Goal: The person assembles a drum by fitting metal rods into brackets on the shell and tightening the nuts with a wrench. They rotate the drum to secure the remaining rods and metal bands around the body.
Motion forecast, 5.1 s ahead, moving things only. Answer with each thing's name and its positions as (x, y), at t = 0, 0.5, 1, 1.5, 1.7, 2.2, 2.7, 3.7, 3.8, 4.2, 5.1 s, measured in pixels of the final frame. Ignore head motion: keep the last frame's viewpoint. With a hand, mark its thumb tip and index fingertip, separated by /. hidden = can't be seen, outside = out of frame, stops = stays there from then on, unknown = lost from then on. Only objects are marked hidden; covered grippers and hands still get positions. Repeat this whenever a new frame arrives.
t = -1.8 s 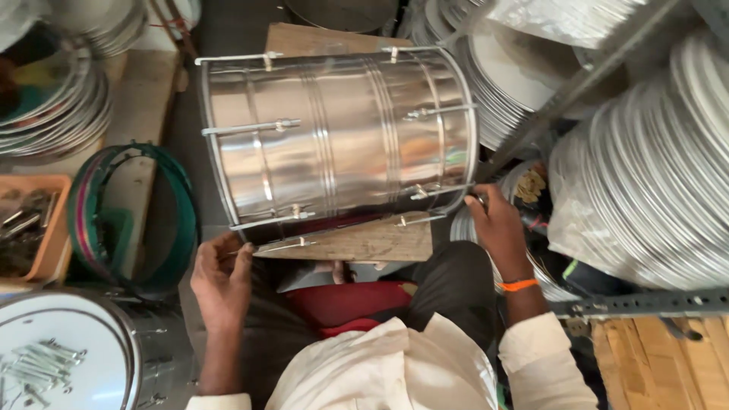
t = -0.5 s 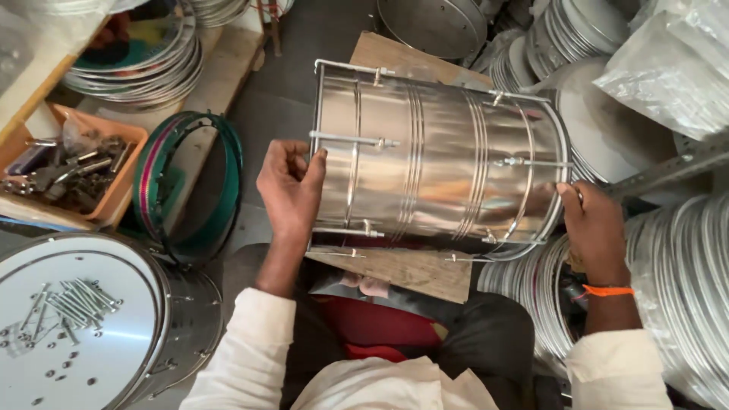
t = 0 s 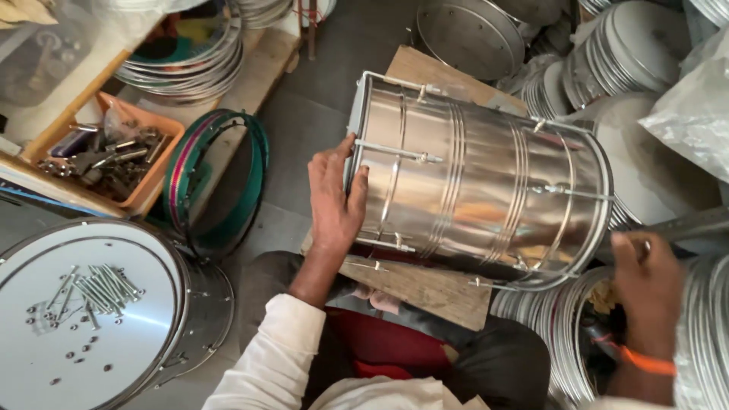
shiny steel drum: (478, 182) (472, 179) (466, 182) (470, 174) (470, 175) (471, 176) (472, 185) (406, 181) (409, 178) (398, 176) (423, 188)
small metal wrench: (644, 247) (598, 260) (545, 274) (475, 176) (464, 171) (446, 157) (440, 130) hidden hidden hidden hidden
left hand: (364, 168)/(350, 137) (356, 173)/(342, 142) (289, 228)/(290, 246) (407, 183)/(404, 138) (408, 179)/(404, 138) (400, 173)/(404, 140) (397, 175)/(405, 138) (313, 267)/(309, 245) (320, 266)/(317, 244) (325, 264)/(326, 245) (324, 257)/(310, 254)
right hand: (619, 239)/(622, 243) (583, 295)/(572, 292) (555, 268)/(560, 257) (473, 173)/(482, 166) (456, 170)/(465, 162) (447, 147)/(447, 143) (440, 83)/(431, 92) (547, 314)/(561, 305) (540, 311)/(555, 303) (524, 308)/(537, 297) (552, 291)/(556, 288)

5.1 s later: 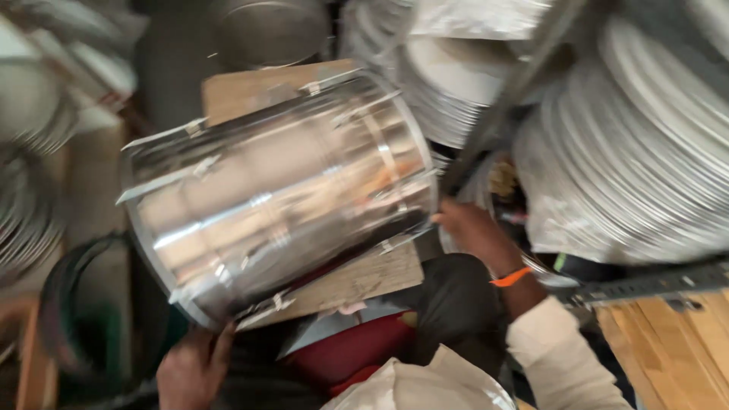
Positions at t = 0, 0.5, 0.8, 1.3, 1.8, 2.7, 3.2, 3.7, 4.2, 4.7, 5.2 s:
shiny steel drum: (285, 203) (306, 189) (302, 189) (282, 194) (287, 189) (287, 184) (285, 185) (282, 183) (284, 192) (281, 211) (281, 211)
small metal wrench: hidden (446, 180) (444, 194) (251, 208) (234, 222) (235, 228) (232, 231) (215, 224) (242, 245) (467, 239) (466, 238)
left hand: (230, 327)/(218, 332) (201, 304)/(195, 313) (206, 311)/(200, 319) (202, 258)/(168, 227) (206, 238)/(183, 210) (199, 233)/(192, 208) (196, 234)/(190, 208) (190, 235)/(187, 209) (185, 239)/(183, 209) (337, 305)/(339, 307) (201, 343)/(189, 319)
right hand: (437, 218)/(440, 212) (449, 180)/(452, 173) (449, 176)/(450, 173) (257, 206)/(252, 202) (242, 224)/(232, 222) (253, 259)/(253, 262) (247, 268)/(246, 268) (224, 279)/(209, 252) (239, 245)/(228, 233) (452, 239)/(450, 242) (455, 241)/(458, 237)

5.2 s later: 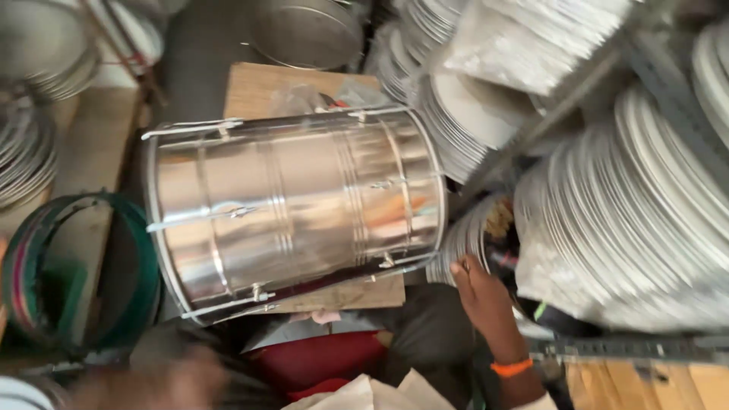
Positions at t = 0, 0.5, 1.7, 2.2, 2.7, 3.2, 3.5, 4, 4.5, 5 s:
shiny steel drum: (296, 211) (302, 203) (302, 194) (291, 199) (283, 197) (274, 190) (273, 189) (284, 196) (288, 209) (309, 204)
small metal wrench: (466, 266) (445, 260) (465, 183) (467, 206) (300, 199) (233, 191) (234, 184) (231, 158) (430, 205) (452, 268)
left hand: (192, 322)/(185, 296) (207, 335)/(187, 320) (174, 235)/(162, 258) (183, 248)/(164, 251) (210, 227)/(194, 189) (216, 218)/(203, 183) (211, 217)/(203, 185) (209, 228)/(202, 189) (149, 268)/(131, 240) (208, 326)/(199, 323)
right hand: (455, 268)/(457, 265) (439, 264)/(442, 253) (450, 185)/(453, 189) (470, 198)/(474, 189) (301, 200)/(303, 178) (233, 201)/(227, 187) (233, 182)/(232, 177) (209, 134)/(210, 135) (427, 203)/(424, 183) (443, 269)/(451, 262)

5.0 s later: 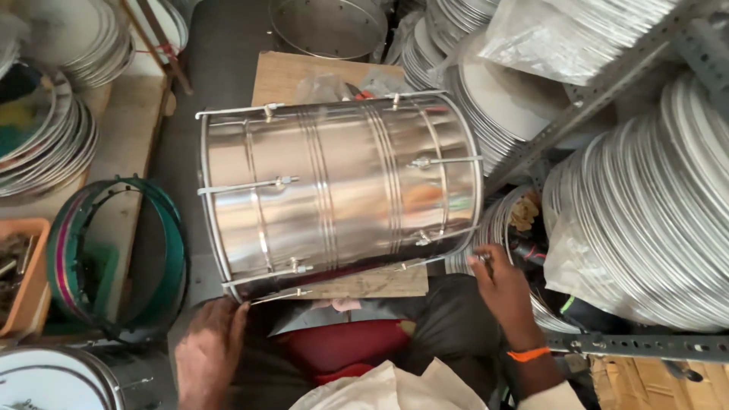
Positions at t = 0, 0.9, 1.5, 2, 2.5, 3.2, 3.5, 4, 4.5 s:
shiny steel drum: (342, 191) (339, 173) (358, 173) (343, 178) (340, 181) (335, 175) (336, 176) (343, 187) (336, 179)
small metal wrench: (483, 259) (485, 200) (503, 155) (434, 164) (337, 176) (285, 164) (290, 161) (289, 133) (447, 162)
left hand: (243, 307)/(234, 305) (229, 254)/(216, 268) (222, 186)/(205, 205) (217, 174)/(196, 163) (221, 186)/(204, 183) (218, 182)/(202, 178) (217, 180)/(201, 179) (216, 188)/(201, 179) (201, 204)/(187, 192)
right hand: (474, 259)/(481, 253) (471, 195)/(477, 206) (486, 147)/(492, 165) (476, 168)/(465, 169) (339, 155)/(342, 149) (280, 170)/(282, 157) (275, 174)/(279, 156) (262, 101)/(264, 105) (454, 150)/(448, 137)

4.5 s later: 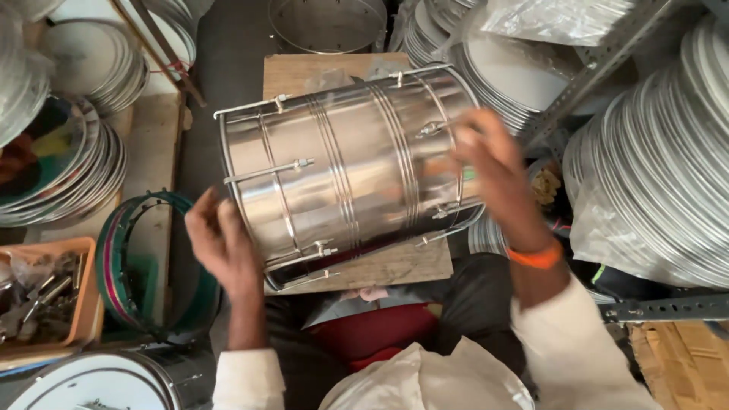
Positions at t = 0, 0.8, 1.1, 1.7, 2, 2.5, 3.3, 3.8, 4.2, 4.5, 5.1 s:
shiny steel drum: (353, 177) (361, 176) (357, 173) (360, 174) (363, 166) (360, 163) (361, 163) (357, 165) (347, 169) (347, 174) (351, 168)
small metal wrench: (461, 148) (487, 227) (485, 212) (497, 164) (528, 150) (356, 145) (292, 166) (294, 137) (310, 118) (387, 169) (482, 231)
left hand: (229, 211)/(215, 200) (269, 285)/(256, 285) (264, 274)/(252, 281) (244, 219)/(236, 236) (239, 198)/(217, 186) (261, 194)/(256, 162) (260, 187)/(262, 159) (257, 192)/(261, 161) (250, 190)/(252, 161) (238, 262)/(229, 247) (272, 289)/(262, 279)
right hand: (468, 136)/(460, 123) (474, 230)/(490, 214) (473, 213)/(484, 209) (485, 163)/(495, 165) (514, 152)/(508, 143) (353, 136)/(349, 120) (292, 207)/(304, 197) (277, 107)/(280, 116) (296, 78)/(292, 89) (519, 186)/(510, 197) (479, 216)/(485, 202)

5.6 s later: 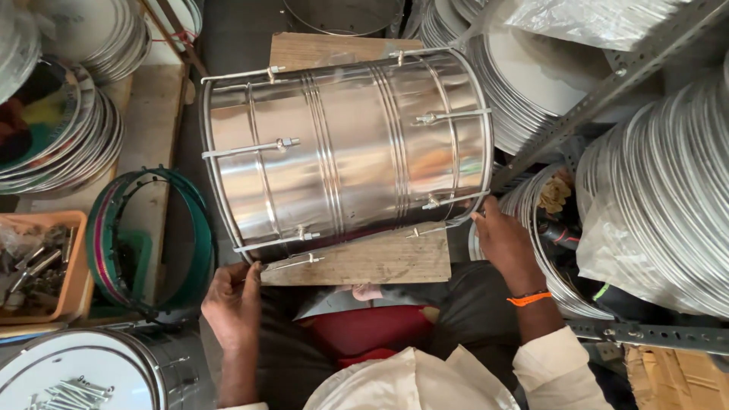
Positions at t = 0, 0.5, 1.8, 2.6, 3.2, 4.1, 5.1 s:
small metal wrench: (480, 219) (485, 192) (358, 164) (276, 153) (282, 126) (314, 257) (306, 237)
left hand: (255, 266)/(245, 268) (246, 234)/(234, 250) (228, 184)/(222, 158) (228, 174)/(211, 163) (225, 173)/(205, 156) stops
right hand: (473, 215)/(482, 209) (477, 191)/(490, 188) (375, 141)/(368, 149) (273, 169)/(283, 161) (264, 113)/(272, 117) (325, 296)/(329, 290) (313, 275)/(308, 267)

